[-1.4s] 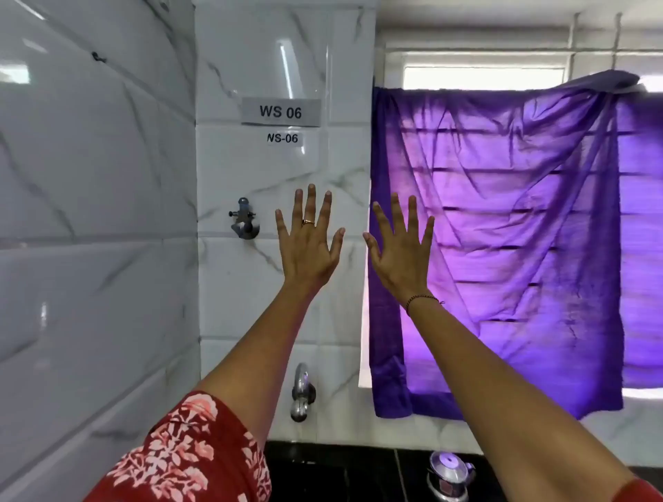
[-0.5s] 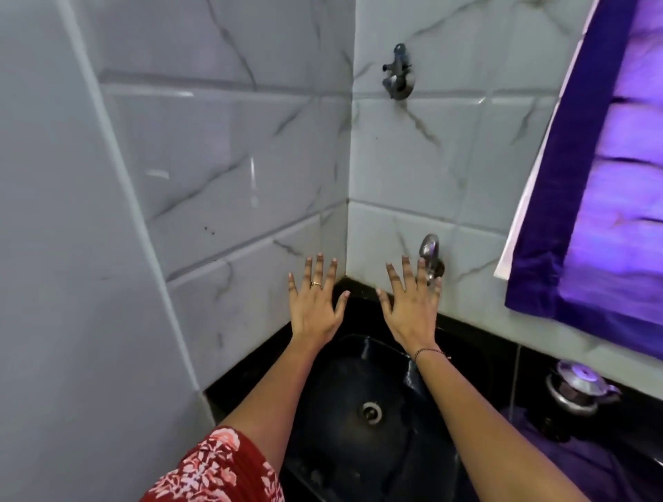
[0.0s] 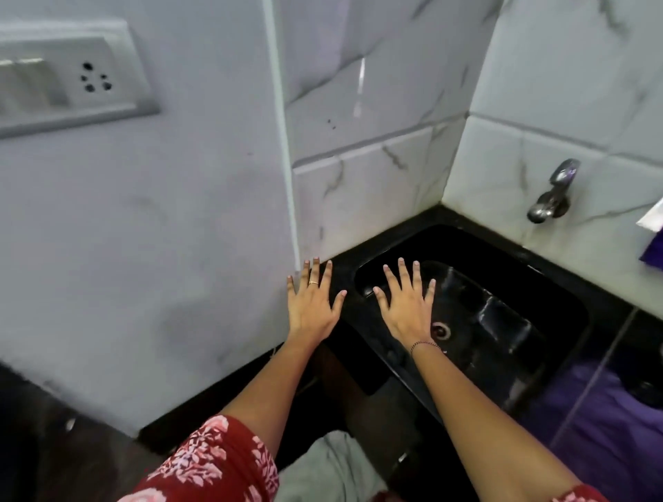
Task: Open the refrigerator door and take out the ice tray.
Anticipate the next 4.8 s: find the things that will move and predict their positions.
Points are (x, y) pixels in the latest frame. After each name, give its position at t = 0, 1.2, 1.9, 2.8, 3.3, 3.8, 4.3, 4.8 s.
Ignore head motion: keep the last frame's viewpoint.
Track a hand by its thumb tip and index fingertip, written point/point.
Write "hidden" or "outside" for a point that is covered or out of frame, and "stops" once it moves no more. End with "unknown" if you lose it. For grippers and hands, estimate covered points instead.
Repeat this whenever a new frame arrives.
left hand: (343, 288)/(327, 260) outside unknown
right hand: (377, 287)/(387, 267) outside unknown

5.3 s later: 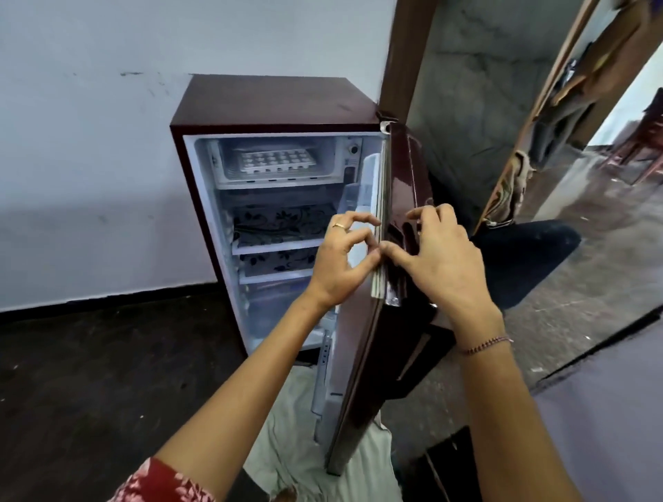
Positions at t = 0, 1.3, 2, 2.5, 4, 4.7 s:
maroon refrigerator door: (378, 295) (433, 286) (447, 262) stops
left hand: (382, 244)/(373, 251) (532, 239)/(538, 202) (324, 229)/(314, 204) (279, 208)/(266, 191) (254, 160)/(241, 161) (258, 169)/(244, 171)
right hand: (379, 241)/(409, 215) (557, 234)/(581, 219) (370, 225)/(376, 212) (307, 202)/(311, 192) (304, 149)/(310, 151) (311, 161)/(316, 169)

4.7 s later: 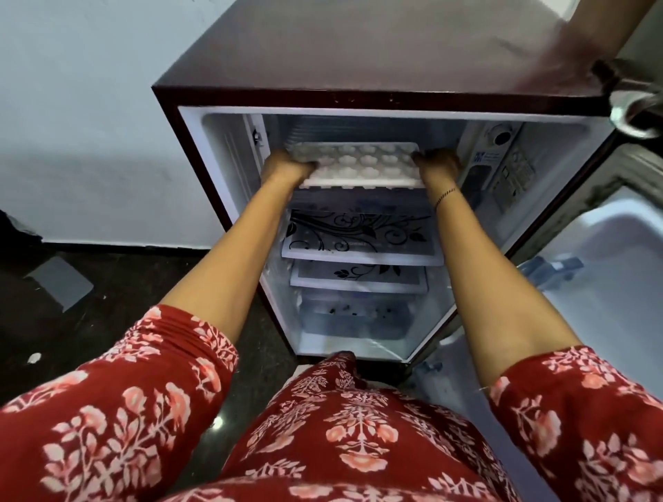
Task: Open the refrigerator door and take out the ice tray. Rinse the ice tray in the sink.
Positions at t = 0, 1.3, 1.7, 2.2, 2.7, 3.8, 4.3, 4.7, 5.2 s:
white ice tray: (357, 165) (289, 482) outside outside hidden hidden hidden hidden hidden
left hand: (321, 160)/(300, 158) (228, 461)/(203, 414) outside outside outside unknown
right hand: (413, 149)/(419, 161) (398, 467)/(411, 451) outside outside unknown

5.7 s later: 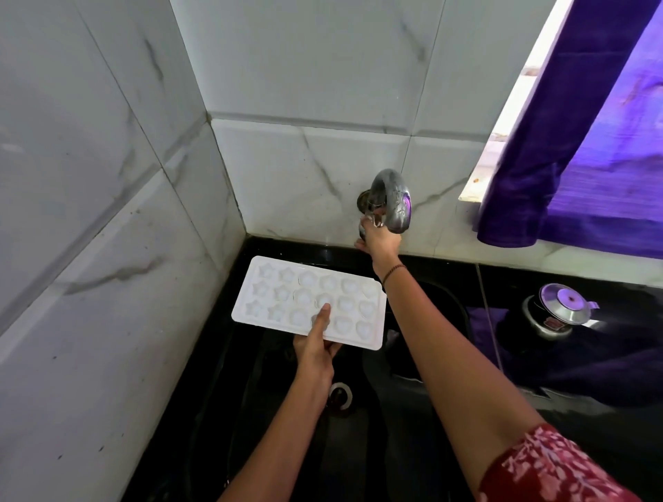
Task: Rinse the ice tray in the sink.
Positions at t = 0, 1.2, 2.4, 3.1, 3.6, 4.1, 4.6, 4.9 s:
white ice tray: (310, 302) (311, 322) (321, 320) (320, 304) (319, 302) (326, 291) (324, 296) (332, 298)
left hand: (333, 307)/(320, 301) (332, 327)/(322, 328) (338, 324)/(320, 320) (340, 311)/(321, 306) (322, 302)/(316, 301) (330, 294)/(323, 292) (330, 305)/(319, 300) (340, 309)/(328, 309)
right hand: (362, 217)/(368, 221) (377, 298)/(373, 297) (396, 323)/(378, 303) (376, 314)/(378, 307) (372, 326)/(381, 309) (375, 321)/(383, 309) (374, 342)/(375, 322) (373, 343)/(371, 318)

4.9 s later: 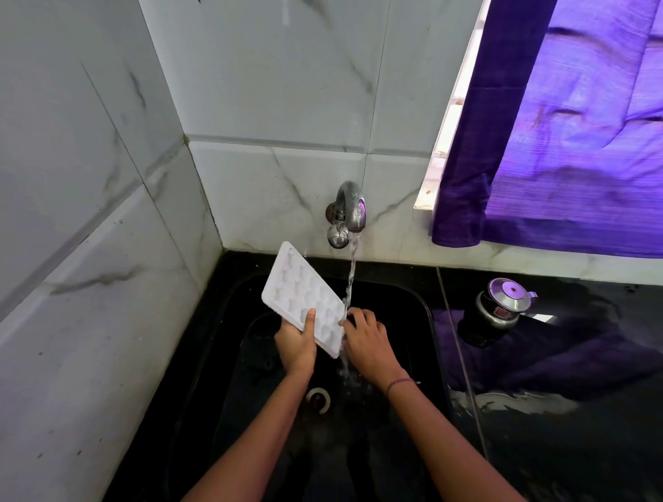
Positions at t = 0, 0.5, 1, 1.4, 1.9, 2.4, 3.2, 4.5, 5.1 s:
white ice tray: (305, 299) (309, 321) (304, 331) (310, 325) (308, 310) (313, 303) (316, 293) (324, 333) (333, 325)
left hand: (312, 308)/(301, 309) (312, 323)/(308, 323) (304, 330)/(301, 330) (310, 323)/(306, 322) (311, 311)/(306, 311) (313, 304)/(309, 305) (310, 294)/(312, 298) (317, 317)/(305, 318) (308, 314)/(311, 311)
right hand: (344, 338)/(342, 317) (363, 327)/(348, 309) (354, 331)/(341, 317) (362, 324)/(347, 310) (347, 319)/(344, 313) (343, 315)/(344, 308) (342, 329)/(341, 316) (359, 342)/(357, 334) (347, 324)/(352, 318)

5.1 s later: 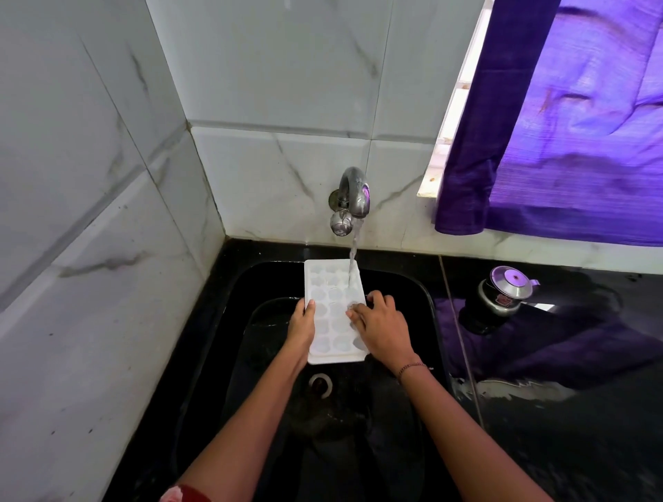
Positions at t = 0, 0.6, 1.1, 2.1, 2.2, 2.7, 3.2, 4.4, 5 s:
white ice tray: (336, 312) (348, 301) (348, 306) (352, 310) (351, 310) (334, 312) (326, 316) (340, 316) (344, 313)
left hand: (311, 301)/(314, 298) (325, 286)/(331, 288) (323, 288)/(327, 290) (329, 293)/(330, 292) (327, 293)/(329, 291) (332, 307)/(318, 287) (325, 315)/(311, 293) (334, 310)/(323, 299) (336, 307)/(327, 296)
right hand: (350, 311)/(355, 305) (351, 308)/(354, 299) (347, 308)/(353, 303) (335, 316)/(336, 306) (334, 313)/(338, 306) (355, 321)/(338, 315) (351, 320)/(343, 312) (358, 304)/(348, 292) (359, 303)/(348, 290)

